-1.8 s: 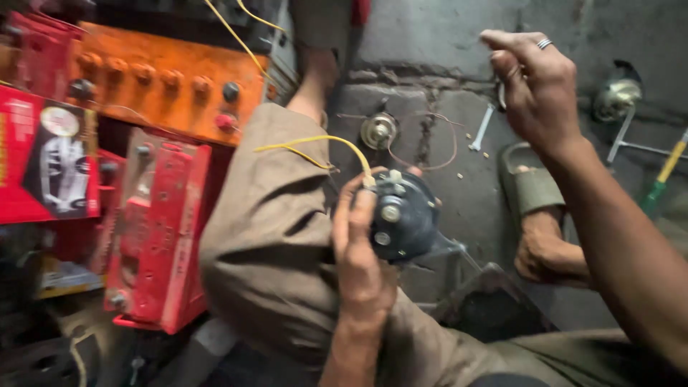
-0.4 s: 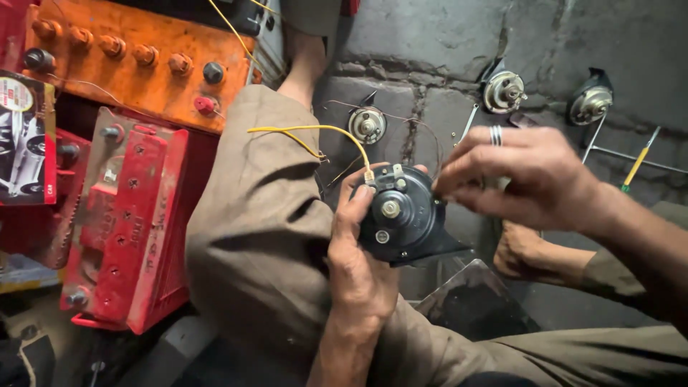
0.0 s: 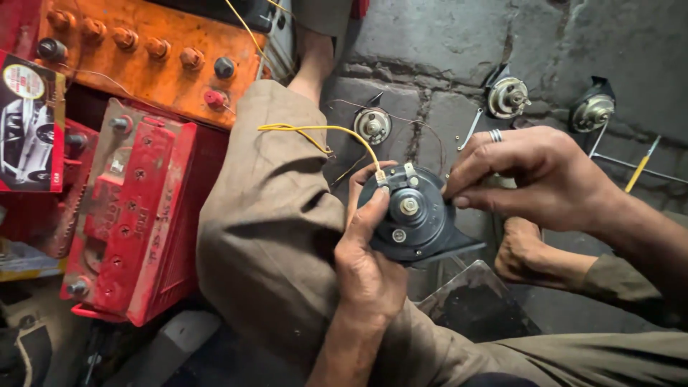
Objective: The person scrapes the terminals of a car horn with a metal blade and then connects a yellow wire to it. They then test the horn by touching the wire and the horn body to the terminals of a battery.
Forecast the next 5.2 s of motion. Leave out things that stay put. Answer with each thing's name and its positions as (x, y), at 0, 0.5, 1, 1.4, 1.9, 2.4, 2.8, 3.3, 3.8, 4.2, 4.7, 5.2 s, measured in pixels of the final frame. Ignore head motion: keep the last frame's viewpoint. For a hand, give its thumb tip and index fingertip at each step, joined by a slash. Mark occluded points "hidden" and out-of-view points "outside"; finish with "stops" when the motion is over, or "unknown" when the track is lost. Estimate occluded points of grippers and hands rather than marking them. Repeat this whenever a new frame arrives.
black car horn with yellow wire: (409, 215) (414, 218) (416, 218) (422, 219) (417, 223) (412, 222) (410, 220) (410, 221) (408, 217) (412, 220) stops
small brass nut: hidden hidden hidden hidden (455, 206) (447, 201) (445, 199) (444, 199) (441, 196) (445, 200) stops
left hand: (377, 194)/(386, 166) (385, 200)/(391, 172) (389, 202)/(395, 172) (395, 206)/(395, 171) (394, 207)/(394, 175) (386, 206)/(387, 174) (385, 205)/(383, 174) (384, 206)/(382, 175) (380, 202)/(378, 174) (381, 204)/(379, 177) (385, 204)/(383, 176) (387, 205)/(383, 176)
right hand: (464, 209)/(452, 194) (464, 210)/(453, 198) (470, 214)/(459, 197) (475, 210)/(472, 194) (476, 218)/(468, 203) (477, 217)/(466, 195) (476, 223)/(470, 213) (480, 232)/(459, 203) (465, 240)/(449, 183) (463, 241)/(448, 198) (463, 229)/(446, 187) (462, 230)/(462, 218)

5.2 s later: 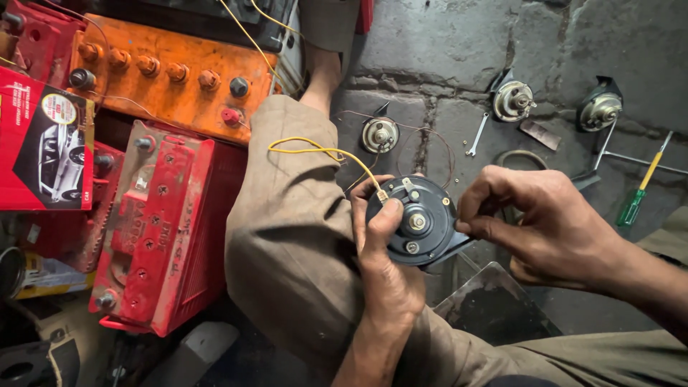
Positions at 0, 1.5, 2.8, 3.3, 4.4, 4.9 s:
black car horn with yellow wire: (415, 221) (415, 219) (426, 223) (413, 220) (427, 203) (422, 203)
small brass nut: (457, 181) (457, 181) (457, 181) (457, 181) hidden (451, 217)
left hand: (389, 207)/(385, 180) (390, 207)/(387, 178) (404, 203)/(404, 184) (385, 193)/(387, 179) (383, 181)/(403, 177) (391, 185)/(393, 182)
right hand: (464, 230)/(463, 218) (468, 229)/(467, 219) (465, 227)/(463, 203) (485, 151)/(483, 147) (476, 151)/(477, 153) (459, 221)/(457, 217)

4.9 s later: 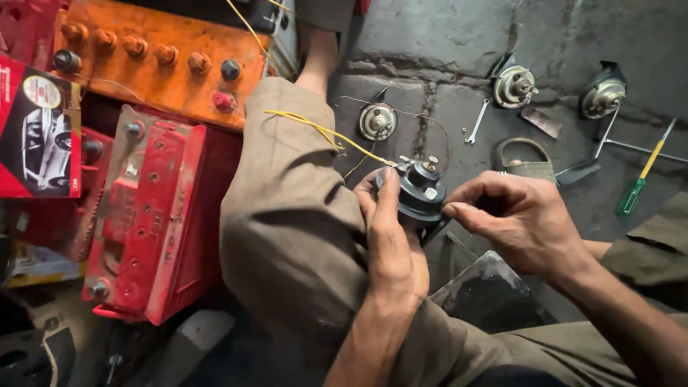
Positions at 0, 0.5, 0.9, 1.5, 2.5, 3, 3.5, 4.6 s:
black car horn with yellow wire: (415, 196) (413, 200) (414, 199) (417, 198) (426, 195) (443, 183) (460, 176) (481, 190)
left hand: (384, 177)/(386, 174) (383, 180)/(385, 177) (381, 181)/(384, 178) (385, 179)/(387, 174) (390, 175)/(395, 165) (452, 162)/(429, 151) (500, 184)/(443, 145) (511, 197)/(472, 147)
right hand: (454, 213)/(451, 209) (451, 218)/(448, 214) (454, 222)/(448, 210) (453, 213)/(454, 210) (499, 167)/(481, 197) (488, 140)/(490, 136) (471, 135)/(475, 132) (497, 176)/(485, 172)

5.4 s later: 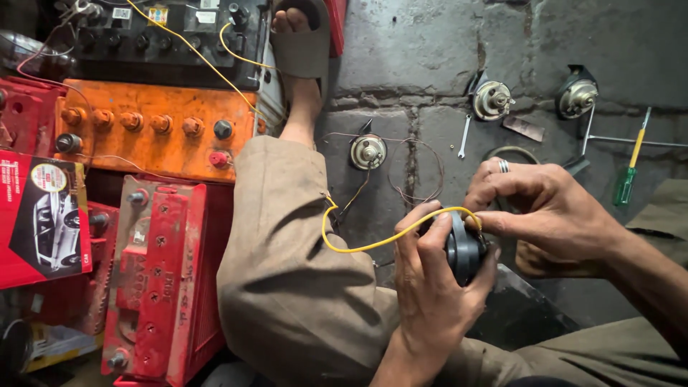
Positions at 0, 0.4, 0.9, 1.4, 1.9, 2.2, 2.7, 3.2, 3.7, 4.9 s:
right hand: (480, 226)/(475, 221) (476, 226)/(473, 213) (478, 227)/(472, 221) (479, 227)/(475, 223) (484, 224)/(475, 214) (485, 232)/(475, 217) (481, 226)/(480, 225) (483, 236)/(483, 229) (487, 236)/(481, 226) (524, 218)/(486, 207)

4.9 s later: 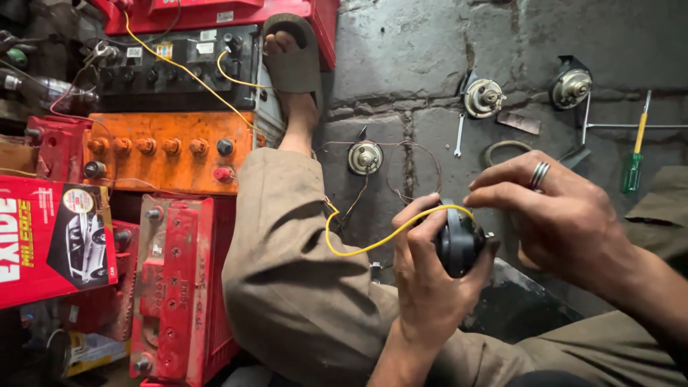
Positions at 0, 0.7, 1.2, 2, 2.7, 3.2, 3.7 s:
right hand: (516, 206)/(475, 197) (518, 223)/(471, 203) (510, 216)/(466, 205) (514, 209)/(474, 208) (507, 203)/(473, 203) (496, 211)/(465, 205) (499, 207)/(468, 203)

